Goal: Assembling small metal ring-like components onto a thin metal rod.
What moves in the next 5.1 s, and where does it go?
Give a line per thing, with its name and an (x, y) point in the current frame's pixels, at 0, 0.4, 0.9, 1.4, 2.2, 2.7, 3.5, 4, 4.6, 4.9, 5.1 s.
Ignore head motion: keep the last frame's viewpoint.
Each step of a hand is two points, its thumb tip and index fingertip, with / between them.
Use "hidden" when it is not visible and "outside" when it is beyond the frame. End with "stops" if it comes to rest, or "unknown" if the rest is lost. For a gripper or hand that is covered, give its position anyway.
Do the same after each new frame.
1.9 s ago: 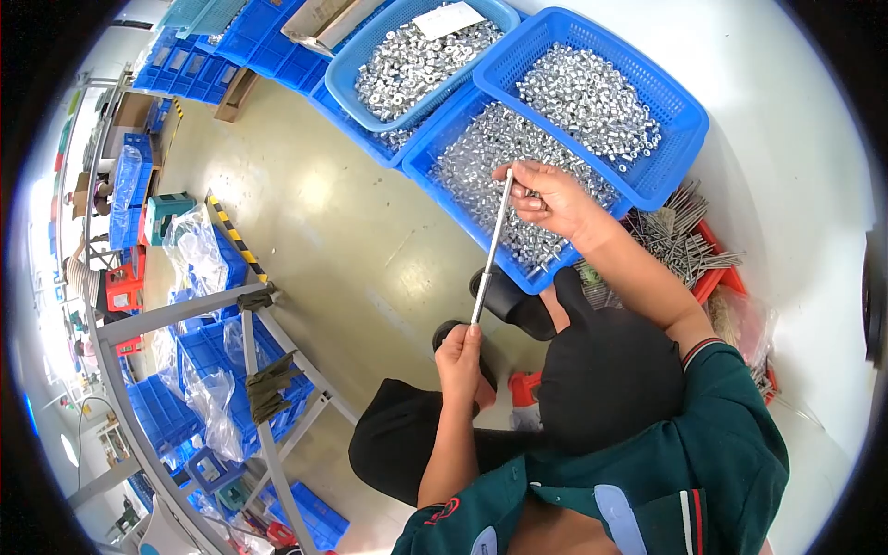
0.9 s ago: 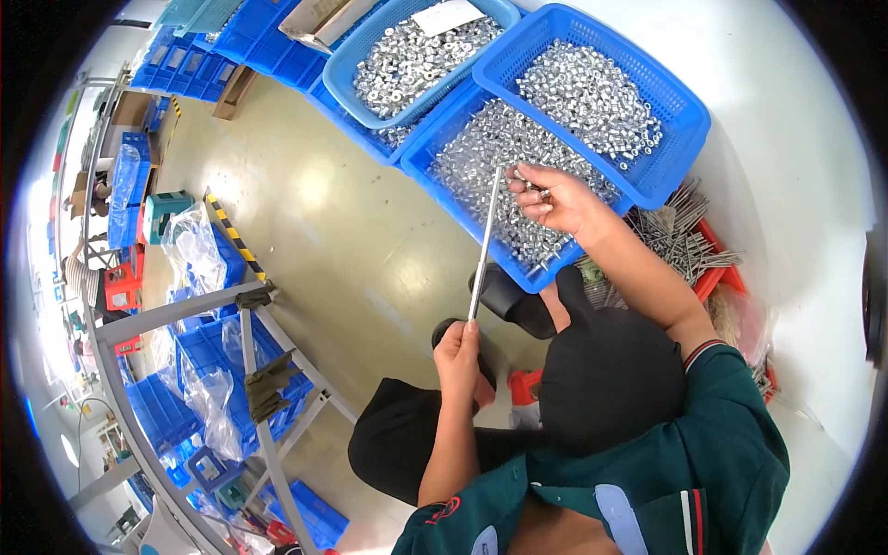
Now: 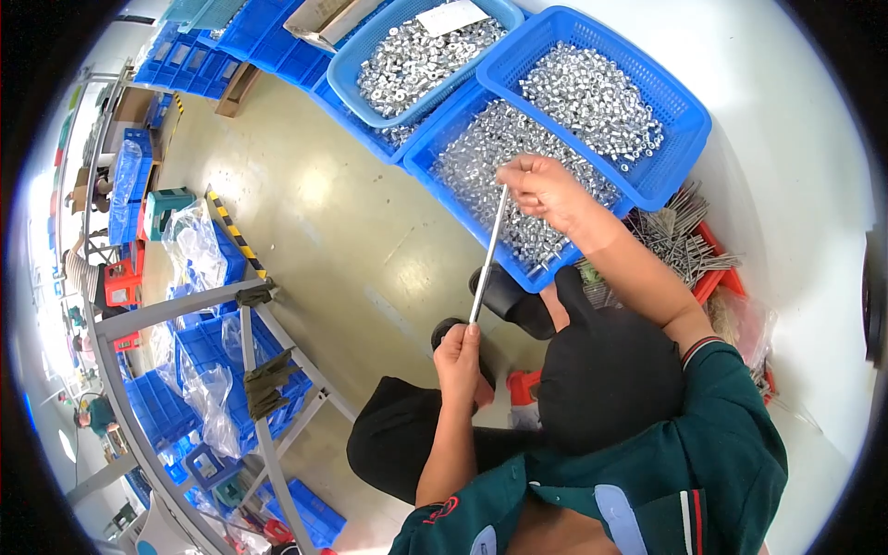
thin metal rod: (490, 254) (474, 240) (494, 247) (496, 248) (490, 243) (485, 247) (507, 244) (506, 250) (457, 217) (472, 210) (481, 187)
handful of small metal rings: hidden hidden (546, 191) (545, 190) (535, 190) (534, 224) (553, 191) (549, 190) (536, 207) (535, 214) hidden
left hand: (473, 325)/(477, 338) (464, 318)/(470, 336) (472, 323)/(477, 337) (475, 323)/(477, 337) (469, 325)/(474, 337) (475, 320)/(479, 336) (489, 316)/(491, 332) (484, 323)/(486, 337) (471, 289)/(483, 308) (487, 278)/(503, 299) (491, 267)/(503, 289)
right hand: (504, 174)/(503, 181) (499, 220)/(490, 229) (528, 162)/(519, 172) (526, 158)/(513, 169) (511, 167)/(496, 170) (513, 213)/(506, 215) (536, 160)/(529, 168) (529, 161)/(521, 170) (509, 186)/(508, 192) (518, 203)/(513, 206) (530, 209)/(525, 207)

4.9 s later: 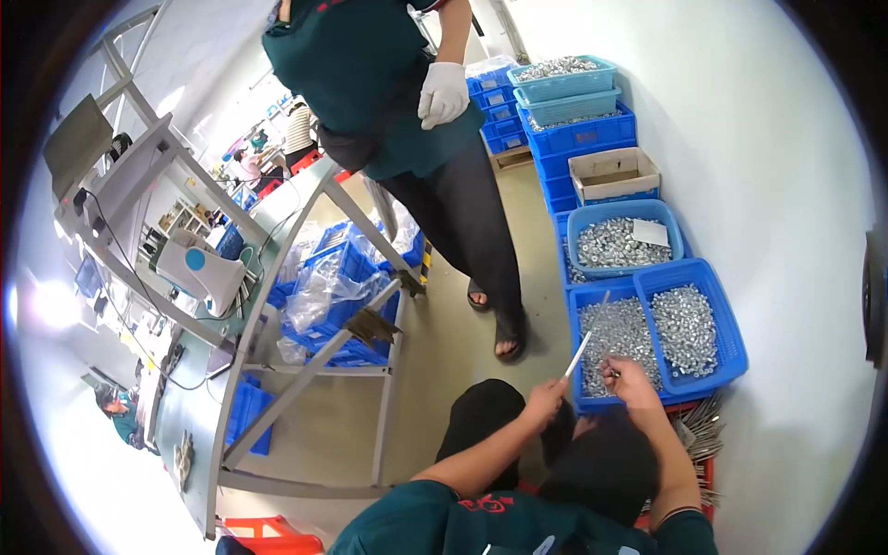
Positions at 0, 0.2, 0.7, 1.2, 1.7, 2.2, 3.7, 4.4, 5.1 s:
thin metal rod: (587, 337) (600, 328) (609, 316) (635, 302) (648, 294) (633, 306) (574, 331) (565, 324) (586, 334)
handful of small metal rings: (613, 375) hidden hidden hidden hidden hidden hidden hidden (628, 298)
left hand: (565, 377)/(562, 396) (573, 371)/(568, 389) (591, 359)/(589, 375) (614, 347)/(611, 364) (620, 345)/(624, 357) (614, 350)/(615, 366) (557, 365)/(553, 376) (546, 369)/(546, 380) (544, 376)/(541, 389)
right hand: (610, 361)/(606, 361) (613, 372)/(611, 370) (621, 370)/(621, 360) (628, 377)/(629, 375) (636, 365)/(634, 371) (649, 331)/(643, 332) (625, 281)/(622, 283) (620, 308)/(619, 315) (624, 277)/(618, 285)

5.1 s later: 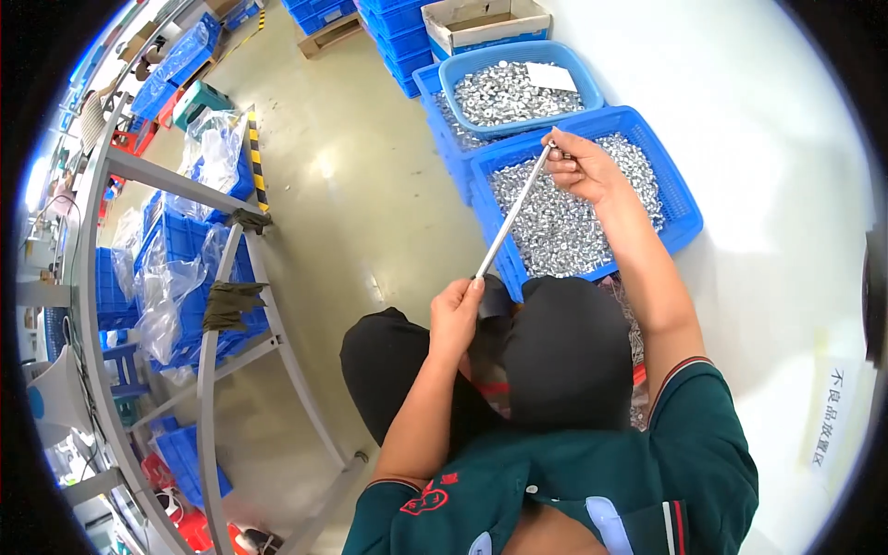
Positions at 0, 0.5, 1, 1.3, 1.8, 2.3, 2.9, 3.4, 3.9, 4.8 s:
thin metal rod: (513, 212) (525, 221) (525, 223) (526, 196) (519, 201) (522, 213) (521, 207) (482, 197) (504, 220) (519, 213)
left hand: (477, 282)/(477, 298) (478, 282)/(472, 298) (486, 276)/(476, 292) (492, 263)/(488, 282) (486, 268)/(481, 292) (478, 280)/(478, 298) (478, 281)/(478, 298) (463, 269)/(466, 288) (472, 286)/(474, 306) (487, 276)/(484, 287)
right hand: (556, 132)/(548, 144) (571, 151)/(573, 156) (563, 158)/(568, 162) (537, 192)/(527, 194) (579, 147)/(568, 150) (566, 138)/(550, 145) (590, 138)/(585, 147) (501, 224)/(490, 225) (564, 159)/(551, 174) (535, 174)/(538, 177)

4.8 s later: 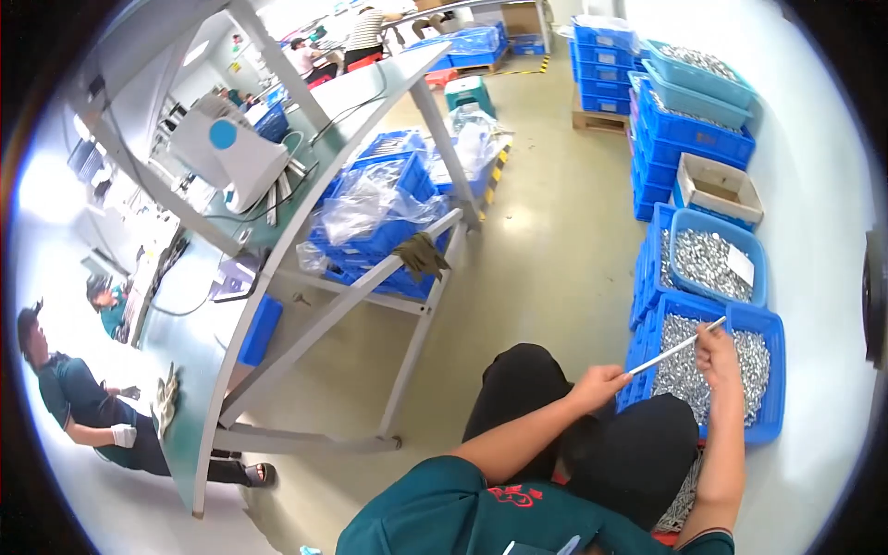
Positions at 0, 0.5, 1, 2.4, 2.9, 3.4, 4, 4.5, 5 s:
thin metal rod: (674, 348) (688, 337) (688, 342) (713, 355) (733, 368) (741, 382) (740, 382) (708, 369) (688, 331)
left hand: (628, 376)/(618, 385) (643, 373)/(635, 383) (648, 384)/(646, 396) (670, 395)/(661, 405) (688, 409)/(676, 421) (695, 417)/(683, 426) (686, 412)/(674, 417) (646, 391)/(636, 397) (632, 361)/(619, 374)
right hand: (701, 327)/(701, 331) (710, 356)/(707, 356) (710, 354)/(704, 354) unknown

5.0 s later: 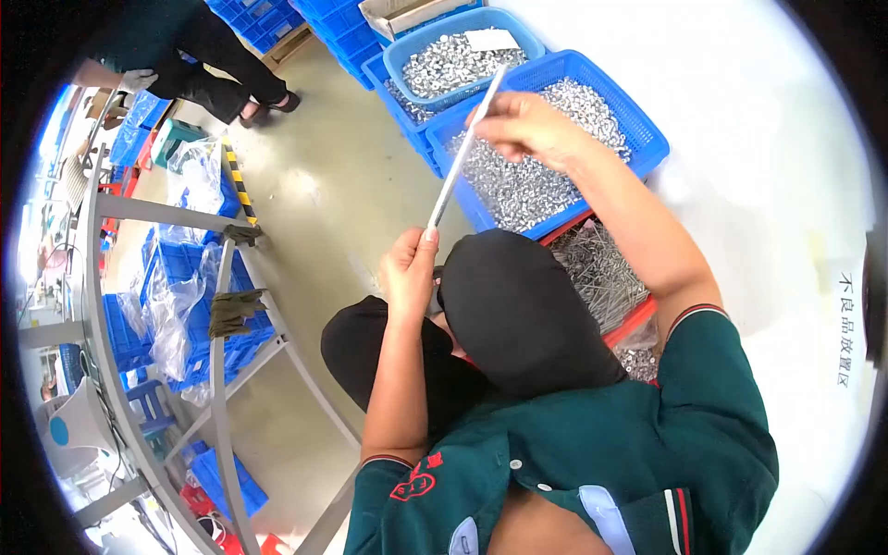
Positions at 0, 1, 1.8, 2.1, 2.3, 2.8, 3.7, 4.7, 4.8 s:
thin metal rod: (463, 147) (454, 154) (460, 183) (472, 189) (472, 194) (471, 195) (468, 183) stops
handful of small metal rings: hidden hidden (513, 161) (514, 154) (513, 155) (521, 146) (516, 138) (507, 137) (509, 137)
left hand: (434, 229)/(436, 250) (436, 229)/(442, 249) (442, 246)/(448, 267) (449, 251)/(455, 267) stops
right hand: (477, 125)/(472, 128) (486, 177)/(493, 171) (505, 142)/(493, 143) (512, 127)/(494, 137) (502, 131)/(492, 135) (493, 127)/(492, 131) (501, 113)/(494, 125) (489, 105)/(485, 120) (486, 106)/(485, 120)

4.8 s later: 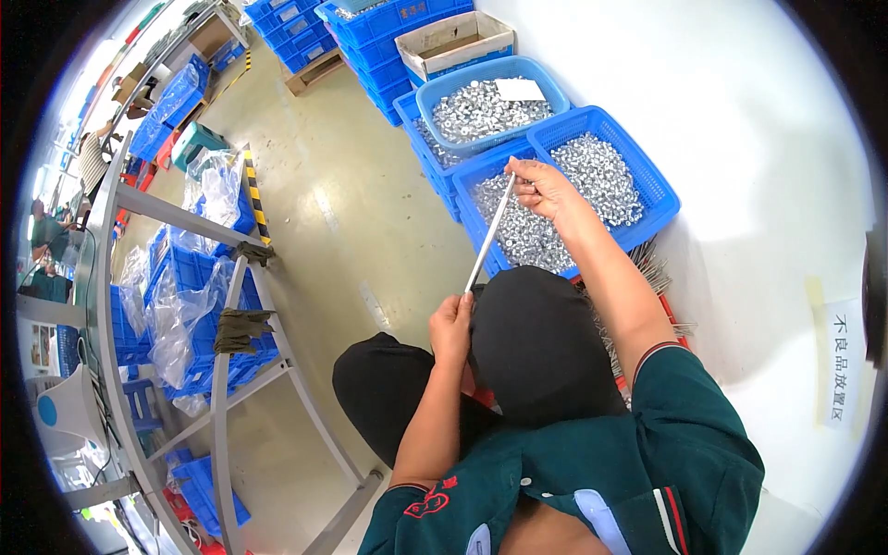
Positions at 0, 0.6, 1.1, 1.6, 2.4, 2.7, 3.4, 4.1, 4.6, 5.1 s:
thin metal rod: (491, 233) (486, 228) (487, 232) (493, 233) (489, 229) (491, 230) (490, 229) (483, 196) (551, 168) (466, 211)
left hand: (467, 295)/(465, 310) (467, 289)/(468, 305) (467, 291)/(466, 309) (466, 296)/(464, 309) (465, 290)/(469, 308) (466, 292)/(467, 309) (465, 293)/(465, 309) (456, 255)/(455, 277) (509, 192)/(493, 225) (423, 262)/(429, 291)
right hand: (513, 159)/(510, 172) (515, 180)/(505, 192) (525, 169)/(519, 178) (515, 166)/(515, 178) (524, 185)/(514, 189) (528, 160)/(523, 172) (515, 157)/(507, 168) (512, 192)/(501, 195) (514, 196)/(506, 211) (562, 152)/(555, 162)

